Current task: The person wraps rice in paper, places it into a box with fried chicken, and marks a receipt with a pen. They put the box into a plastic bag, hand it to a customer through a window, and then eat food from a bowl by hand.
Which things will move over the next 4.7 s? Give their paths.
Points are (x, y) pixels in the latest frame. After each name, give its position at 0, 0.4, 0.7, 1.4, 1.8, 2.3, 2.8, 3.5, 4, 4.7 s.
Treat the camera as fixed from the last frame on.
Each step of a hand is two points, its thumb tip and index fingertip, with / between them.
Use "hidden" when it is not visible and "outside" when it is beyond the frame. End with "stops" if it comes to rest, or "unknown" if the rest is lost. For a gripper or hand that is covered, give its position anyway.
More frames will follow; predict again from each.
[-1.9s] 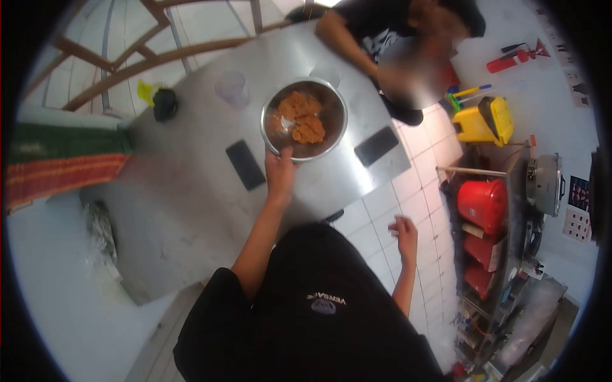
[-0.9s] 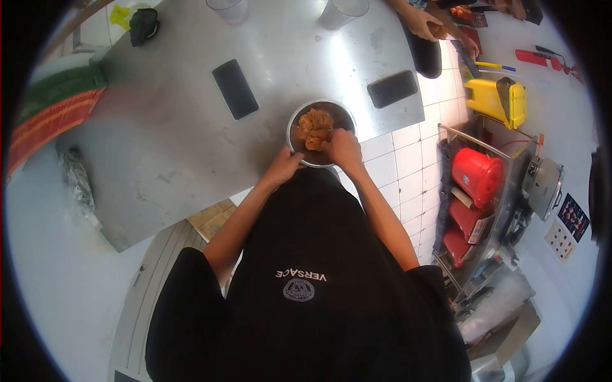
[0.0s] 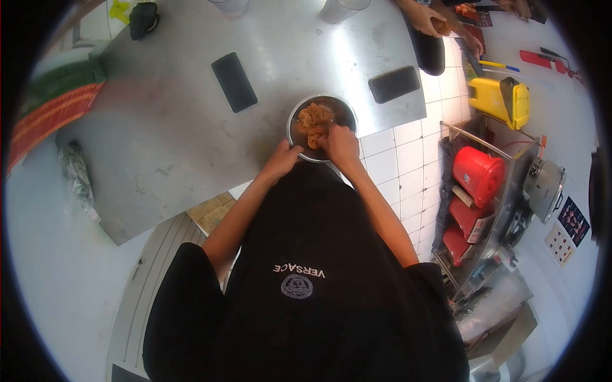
right hand: (324, 139)/(332, 139) (326, 128)/(332, 123) (320, 117)/(326, 113) (316, 122)/(321, 115) (318, 117)/(322, 112) (324, 120)/(323, 113) (320, 123)/(319, 113) (318, 146)/(328, 136) (330, 141)/(335, 135) (323, 147)/(328, 139)

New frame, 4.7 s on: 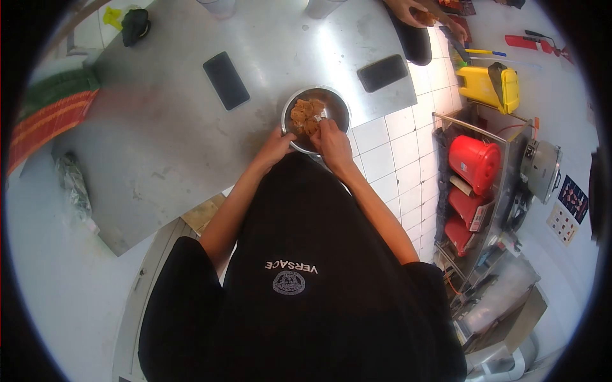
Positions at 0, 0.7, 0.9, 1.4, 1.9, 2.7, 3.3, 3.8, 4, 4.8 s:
right hand: (317, 137)/(321, 129) (319, 138)/(326, 133) (321, 138)/(329, 134) (325, 138)/(331, 136) (329, 148)/(329, 142) (329, 152)/(324, 141) (393, 133)/(396, 122) (475, 362)/(468, 357) (478, 378)/(465, 375) (330, 139)/(330, 133)

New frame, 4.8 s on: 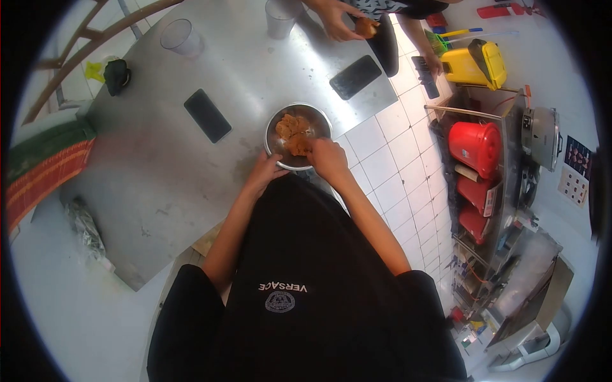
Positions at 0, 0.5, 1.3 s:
right hand: (312, 154)/(312, 148) (308, 153)/(310, 154) (298, 151)/(304, 150)

